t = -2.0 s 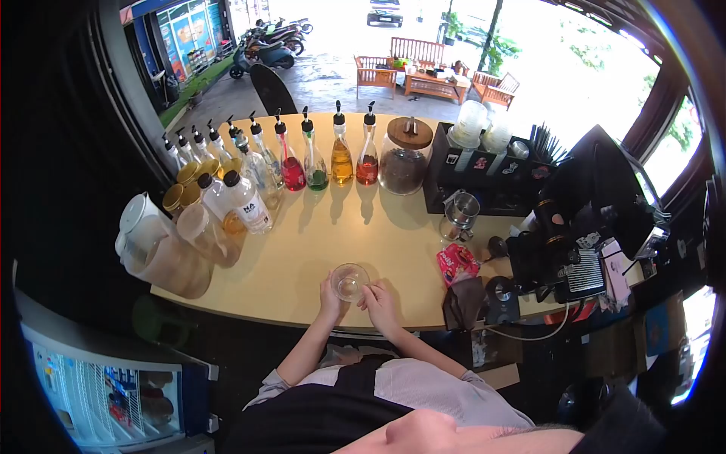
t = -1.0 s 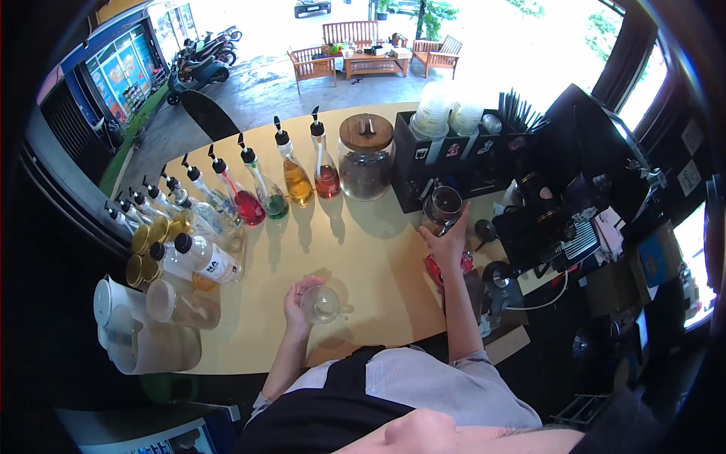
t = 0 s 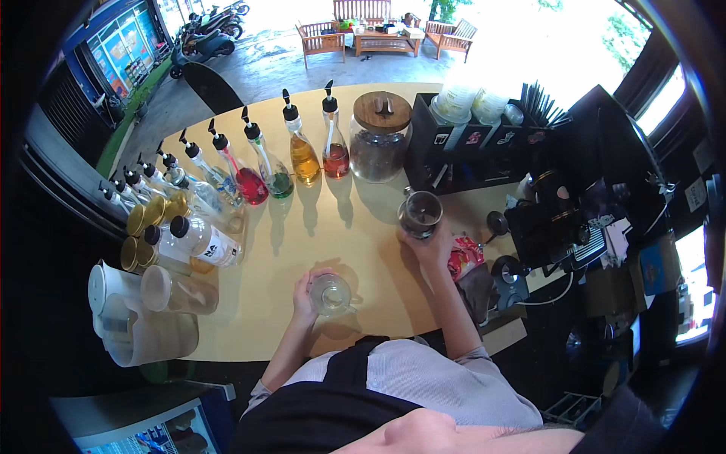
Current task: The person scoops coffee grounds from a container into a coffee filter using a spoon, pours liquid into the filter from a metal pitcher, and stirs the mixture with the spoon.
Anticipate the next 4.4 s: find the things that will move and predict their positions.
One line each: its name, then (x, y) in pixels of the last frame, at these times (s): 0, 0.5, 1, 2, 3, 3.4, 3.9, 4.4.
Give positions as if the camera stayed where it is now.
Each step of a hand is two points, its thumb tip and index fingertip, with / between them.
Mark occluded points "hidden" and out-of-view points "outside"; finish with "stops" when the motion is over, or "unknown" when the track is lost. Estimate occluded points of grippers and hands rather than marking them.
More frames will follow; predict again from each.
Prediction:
round metal coffee filter: (422, 211) (366, 252) (362, 261) (367, 259) (367, 259) (364, 261) (360, 260) (329, 307)
small metal pitcher: (415, 229) (366, 272) (358, 280) (365, 267) stops
metal spoon: (485, 242) (485, 242) (485, 242) (476, 247) (428, 242) (374, 233) (374, 236) (335, 280)
left hand: (304, 270)/(328, 270) (307, 273)/(333, 272) (287, 276)/(308, 266) (456, 286)/(457, 296) (410, 296)/(418, 297) (317, 290)/(320, 270) (352, 324)/(329, 286) (346, 313)/(332, 290)
right hand: (404, 232)/(431, 212) (358, 277)/(379, 243) (358, 288)/(383, 239) (483, 249)/(483, 241) (430, 253)/(432, 244) (360, 283)/(375, 243) (348, 280)/(369, 250) (330, 327)/(339, 287)

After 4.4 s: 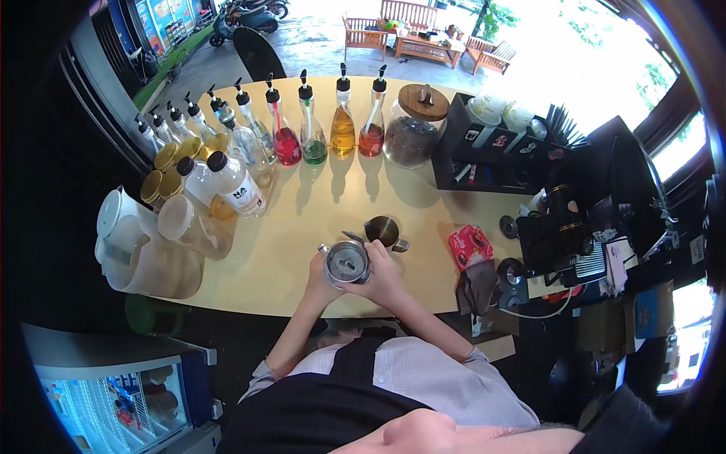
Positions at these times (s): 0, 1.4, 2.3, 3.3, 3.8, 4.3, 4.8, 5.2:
round metal coffee filter: (347, 262) (335, 269) (325, 260) stops
metal spoon: (357, 238) (372, 262) (366, 281) stops
clear plastic container of coffee grounds: (198, 229) (198, 229) (198, 229) (236, 259) (272, 279) (267, 260) (261, 269) (247, 264)
round translucent plastic lid: (176, 217) (176, 217) (176, 217) (221, 244) (264, 265) (223, 259) (217, 258) (205, 262)
left hand: (358, 278)/(349, 253) (358, 286)/(339, 257) (274, 287)/(262, 261) (249, 281)/(228, 255) (284, 299)/(277, 262) (277, 293)/(275, 256) (271, 289)/(269, 249) (264, 291)/(255, 242)
right hand: (343, 283)/(360, 247) (381, 272)/(378, 265) (257, 296)/(245, 287) (225, 280)/(247, 242) (256, 303)/(292, 271) (231, 274)/(253, 228) (220, 289)/(207, 263) (208, 282)/(199, 246)

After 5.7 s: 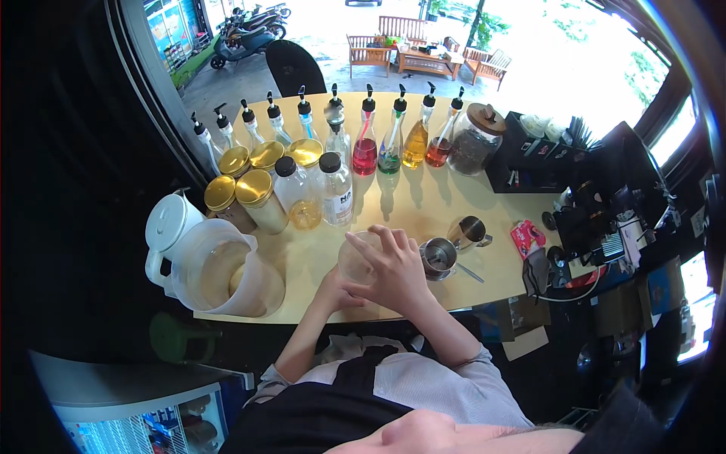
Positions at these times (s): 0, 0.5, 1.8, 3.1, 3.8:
clear plastic container of coffee grounds: (357, 270) (354, 269) (368, 286) (383, 282) (406, 267)
round translucent plastic lid: (364, 257) (369, 235) stops
white plastic spoon: hidden (365, 275) hidden (405, 276) (437, 256)
left hand: (368, 298)/(364, 256) (364, 303)/(355, 263) (363, 311)/(357, 266) (369, 309)/(357, 267) (392, 301)/(378, 262)
right hand: (352, 282)/(351, 238) (372, 264)/(360, 220) (391, 289)/(385, 286) (402, 268)/(406, 280) (459, 239)/(454, 254)

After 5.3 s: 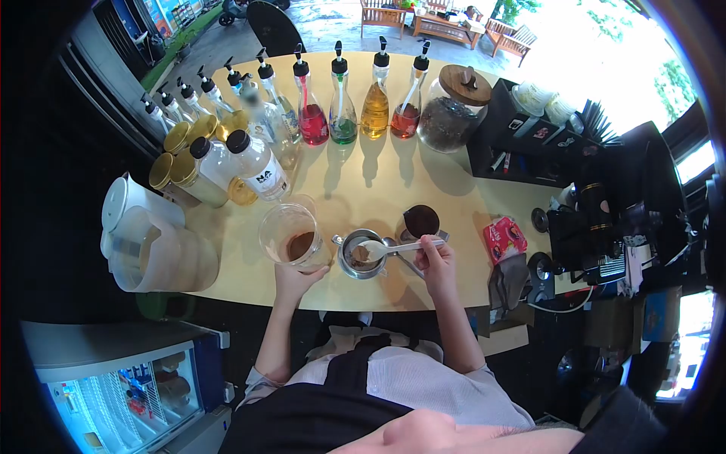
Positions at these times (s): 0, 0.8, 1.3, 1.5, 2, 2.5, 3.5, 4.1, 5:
clear plastic container of coffee grounds: (295, 238) (294, 238) (294, 238) (294, 238) (292, 237) (293, 237) (294, 238) (297, 238) (291, 259)
white plastic spoon: (397, 247) (402, 241) (403, 234) (403, 233) (407, 237) (407, 242) (408, 237) (404, 241) (291, 280)
left hand: (326, 268)/(297, 235) (325, 268)/(297, 235) (326, 268)/(297, 234) (326, 269)/(297, 235) (325, 268)/(297, 235) (326, 268)/(296, 235) (326, 269)/(297, 235) (326, 270)/(298, 235) (302, 295)/(283, 252)
right hand: (424, 237)/(417, 241) (430, 230)/(424, 242) (433, 224)/(425, 235) (433, 223)/(425, 232) (436, 229)/(428, 237) (438, 231)/(431, 242) (440, 230)/(431, 238) (436, 244)/(422, 247) (295, 274)/(314, 279)

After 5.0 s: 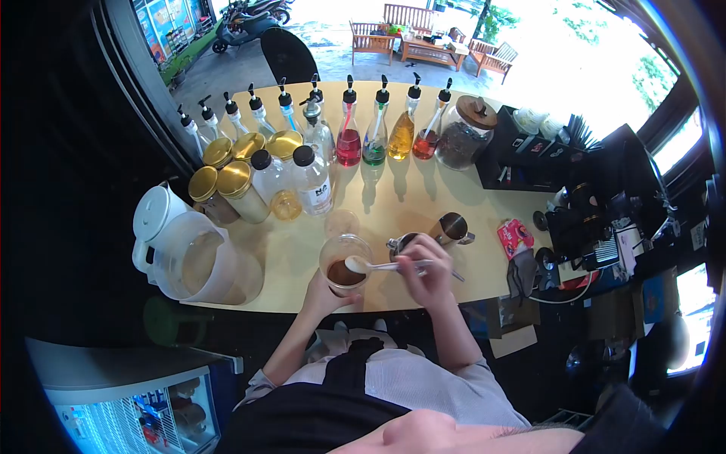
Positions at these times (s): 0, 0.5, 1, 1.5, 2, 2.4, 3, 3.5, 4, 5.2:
clear plastic container of coffee grounds: (346, 264) (320, 279) (320, 279) (326, 275) (324, 272) (327, 269) (335, 255) (337, 245) (355, 202) (356, 197)
round translucent plastic lid: (341, 225) (341, 225) (335, 221) (312, 268) (315, 264) (313, 263) (338, 240) (337, 233) (354, 186) (359, 179)
white plastic spoon: (386, 266) (340, 274) (311, 279) hidden hidden hidden hidden hidden hidden hidden
left hand: (358, 296)/(338, 258) (333, 311)/(314, 274) (331, 309)/(314, 270) (335, 301)/(330, 261) (343, 296)/(333, 255) (342, 297)/(329, 261) (349, 279)/(333, 248) (355, 265)/(342, 240) (366, 238)/(340, 214) (371, 247)/(388, 240)
right hand: (392, 258)/(403, 263) (328, 237)/(332, 239) (318, 237)/(328, 210) (309, 296)/(294, 263) (312, 287)/(306, 248) (311, 278)/(317, 231) (353, 243)/(361, 208) (341, 261)/(368, 230) (371, 291)/(368, 275) (408, 278)/(431, 241)

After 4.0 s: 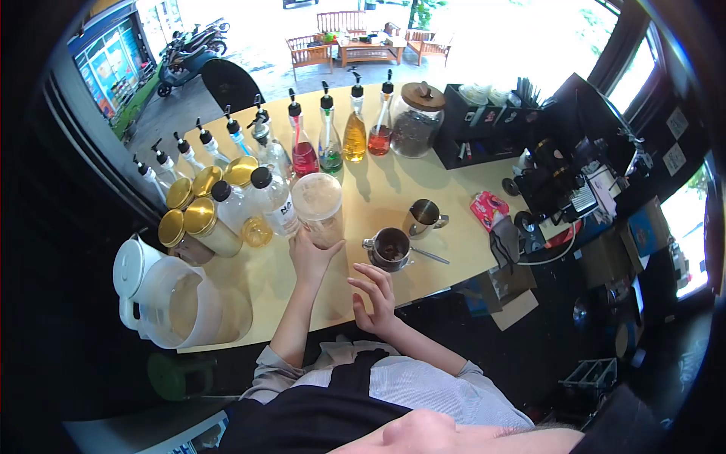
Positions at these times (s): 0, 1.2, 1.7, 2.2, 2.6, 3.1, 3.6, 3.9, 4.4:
left hand: (341, 245)/(310, 227) (347, 252)/(363, 242) (357, 263)/(369, 249) (398, 276)/(387, 255) (412, 265)/(392, 245) (405, 249)/(387, 235) (403, 250)/(381, 232) stops
right hand: (356, 295)/(349, 280) (392, 274)/(405, 232) (429, 270)/(446, 236) (445, 220)/(439, 222) (440, 212)/(439, 224) (434, 198)/(433, 210) (434, 194)/(436, 208) (433, 184)/(439, 202) (430, 184)/(438, 202)

